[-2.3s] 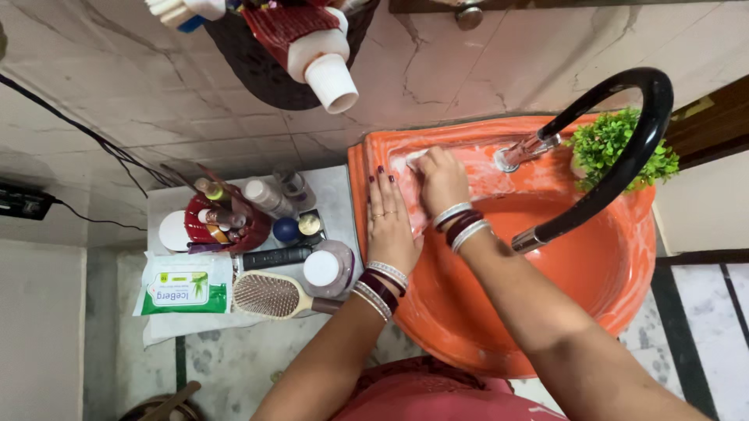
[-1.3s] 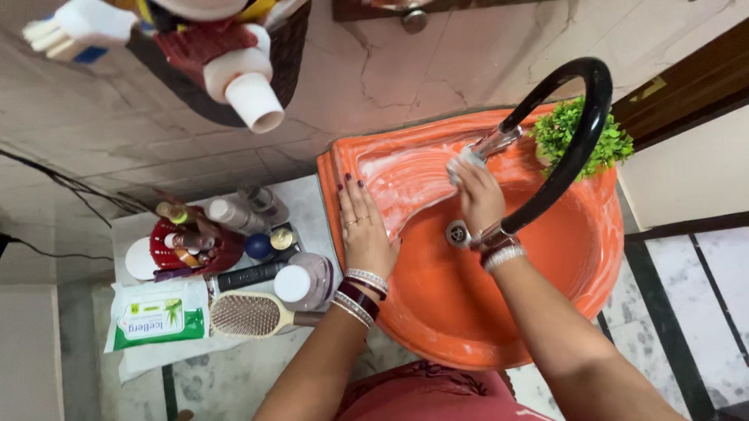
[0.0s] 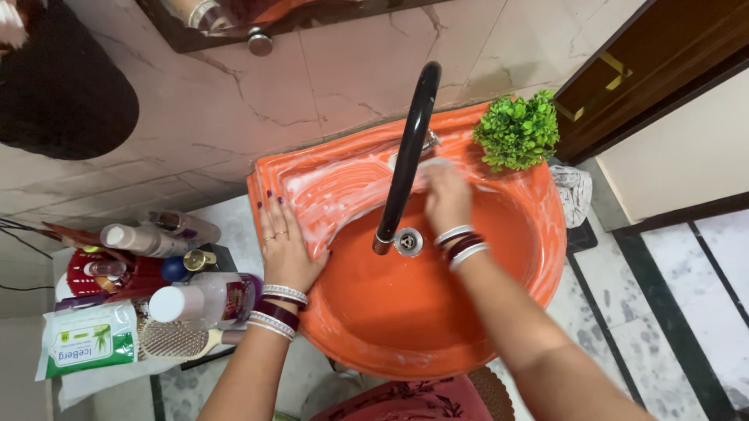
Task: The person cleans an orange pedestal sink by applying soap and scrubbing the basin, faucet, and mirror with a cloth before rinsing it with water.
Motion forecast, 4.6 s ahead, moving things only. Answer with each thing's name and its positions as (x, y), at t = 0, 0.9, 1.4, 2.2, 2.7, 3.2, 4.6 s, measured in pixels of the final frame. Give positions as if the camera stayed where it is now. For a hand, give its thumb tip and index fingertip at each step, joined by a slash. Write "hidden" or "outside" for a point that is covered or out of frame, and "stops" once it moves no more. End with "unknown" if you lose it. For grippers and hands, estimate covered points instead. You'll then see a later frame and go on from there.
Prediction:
grey scrubbing cloth: (434, 168) (367, 317) (393, 304) (428, 286) (358, 289) (347, 277) (405, 314)
left hand: (325, 254)/(282, 202) (307, 249)/(297, 217) (351, 271)/(352, 244) (353, 273)/(353, 253) (353, 268)/(354, 247) (340, 252)/(352, 236) (443, 330)/(414, 306)
right hand: (438, 186)/(431, 169) (361, 337)/(359, 314) (322, 301)/(324, 310) (421, 308)/(419, 287) (334, 300)/(338, 274) (327, 278)/(325, 272) (505, 275)/(493, 260)

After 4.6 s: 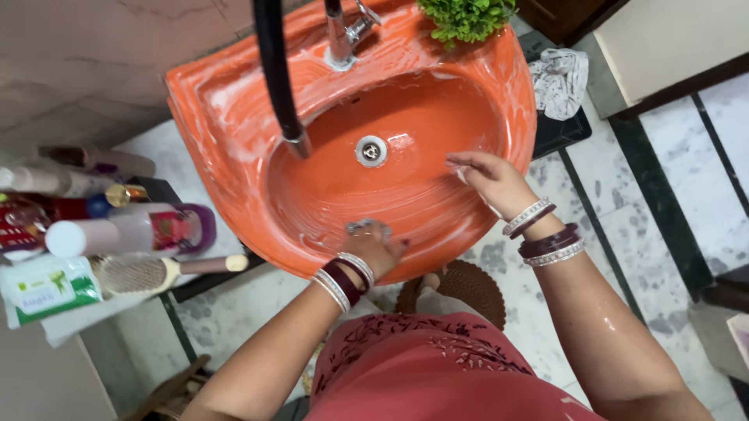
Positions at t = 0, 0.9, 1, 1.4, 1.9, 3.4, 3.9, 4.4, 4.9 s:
grey scrubbing cloth: (367, 230) (348, 234) (381, 239) (352, 245) (289, 207) (295, 175) (314, 213) (429, 214) (318, 171)
chrome tap handle: (365, 20) (365, 20) (365, 20) (365, 20) (365, 20) (365, 20) (343, 24) (341, 34) (355, 19)
left hand: (407, 241)/(379, 221) (360, 255)/(356, 248) (391, 249)/(384, 251) (358, 256)/(357, 259) (300, 227)/(300, 207) (317, 208)/(309, 182) (323, 239)/(316, 222) (456, 228)/(447, 211) (336, 199)/(319, 165)
right hand: (463, 171)/(451, 157) (443, 161)/(426, 163) (444, 162)/(426, 164) (442, 155)/(424, 158) (372, 56)/(382, 14) (313, 114)/(309, 104) (353, 46)/(333, 2) (345, 33)/(321, 8) (373, 57)/(369, 2)

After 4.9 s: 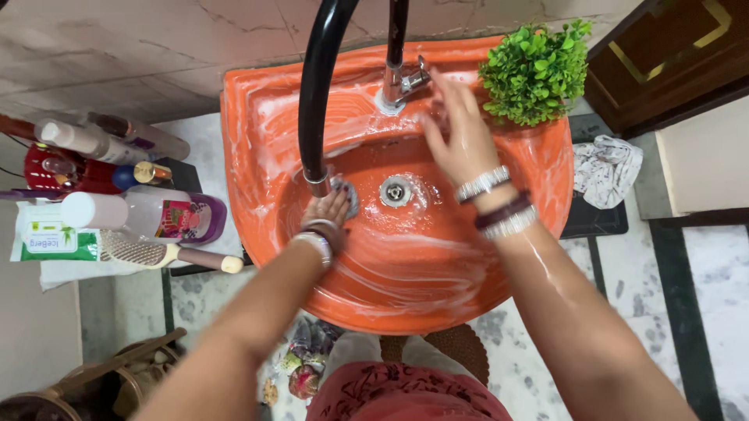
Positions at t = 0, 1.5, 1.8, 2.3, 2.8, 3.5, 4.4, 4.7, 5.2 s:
grey scrubbing cloth: (341, 196) (359, 249) (487, 224) (305, 255) (385, 293) (484, 164) (568, 158) (544, 184) (477, 123)
left hand: (350, 229)/(343, 190) (397, 276)/(371, 258) (543, 238)/(535, 212) (307, 280)/(307, 270) (399, 320)/(398, 313) (551, 154)/(512, 146) (574, 198)/(579, 165) (562, 230)/(547, 189) (507, 149)/(488, 121)
right hand: (424, 119)/(435, 71) (448, 187)/(442, 168) (479, 192)/(472, 175) (438, 202)/(429, 185) (450, 211)/(443, 191) (584, 226)/(577, 228) (613, 195)/(600, 187) (614, 189)/(601, 181) (589, 178)/(573, 172)

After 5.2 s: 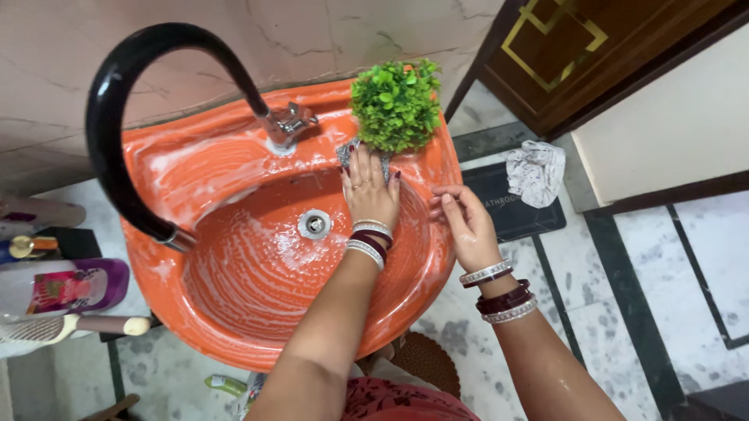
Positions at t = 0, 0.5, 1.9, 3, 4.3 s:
grey scrubbing cloth: (362, 157) (235, 181) (223, 203) (311, 234) (253, 233)
left hand: (394, 177)/(372, 153) (260, 207)/(242, 176) (203, 240)/(226, 212) (341, 271)/(325, 235) (278, 281)/(262, 238)
right hand: (447, 199)/(435, 194) (379, 199)/(370, 195) (321, 215)/(319, 207) (369, 227)/(363, 222) (312, 295)/(303, 274)

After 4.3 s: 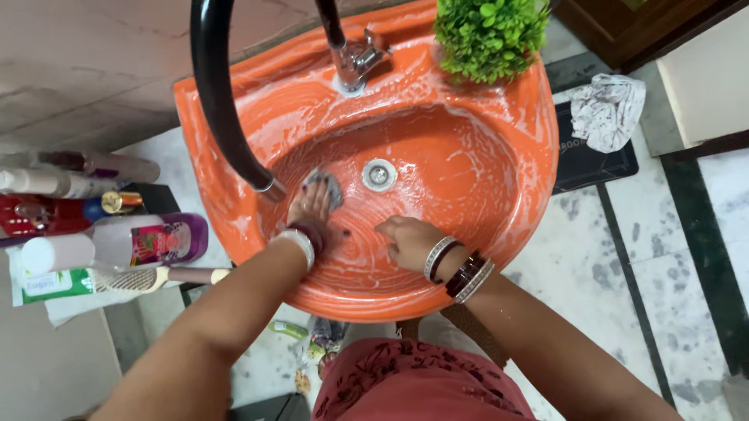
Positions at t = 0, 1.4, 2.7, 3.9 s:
grey scrubbing cloth: (322, 189) (310, 248) (287, 192) (305, 207)
left hand: (350, 236)/(330, 195) (339, 281)/(322, 251) (287, 227)/(293, 195) (316, 231)/(315, 199)
right hand: (392, 248)/(379, 228) (417, 275)/(413, 254) (435, 245)/(427, 236) (363, 252)/(353, 242)

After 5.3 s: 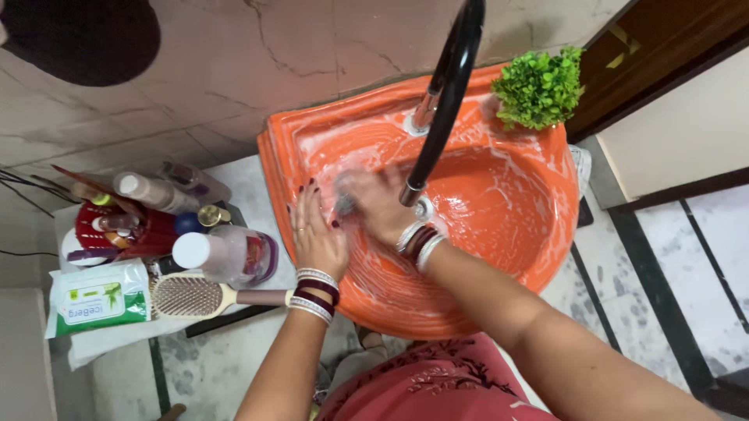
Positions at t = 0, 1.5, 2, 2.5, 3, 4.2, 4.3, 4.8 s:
grey scrubbing cloth: (349, 191) (493, 155) (527, 166) (487, 176) (476, 201) (495, 199) (492, 179) (500, 186)
left hand: (335, 229)/(315, 189) (388, 214)/(369, 163) (384, 214)/(368, 166) (375, 217)/(379, 169) (371, 219)/(379, 167) (371, 219)/(381, 166) (370, 219)/(381, 166) (390, 238)/(397, 194)
right hand: (355, 220)/(346, 191) (477, 182)/(500, 143) (498, 199)/(523, 160) (503, 210)/(487, 184) (477, 233)/(463, 207) (504, 231)/(487, 208) (510, 208)/(489, 183) (515, 210)/(492, 187)

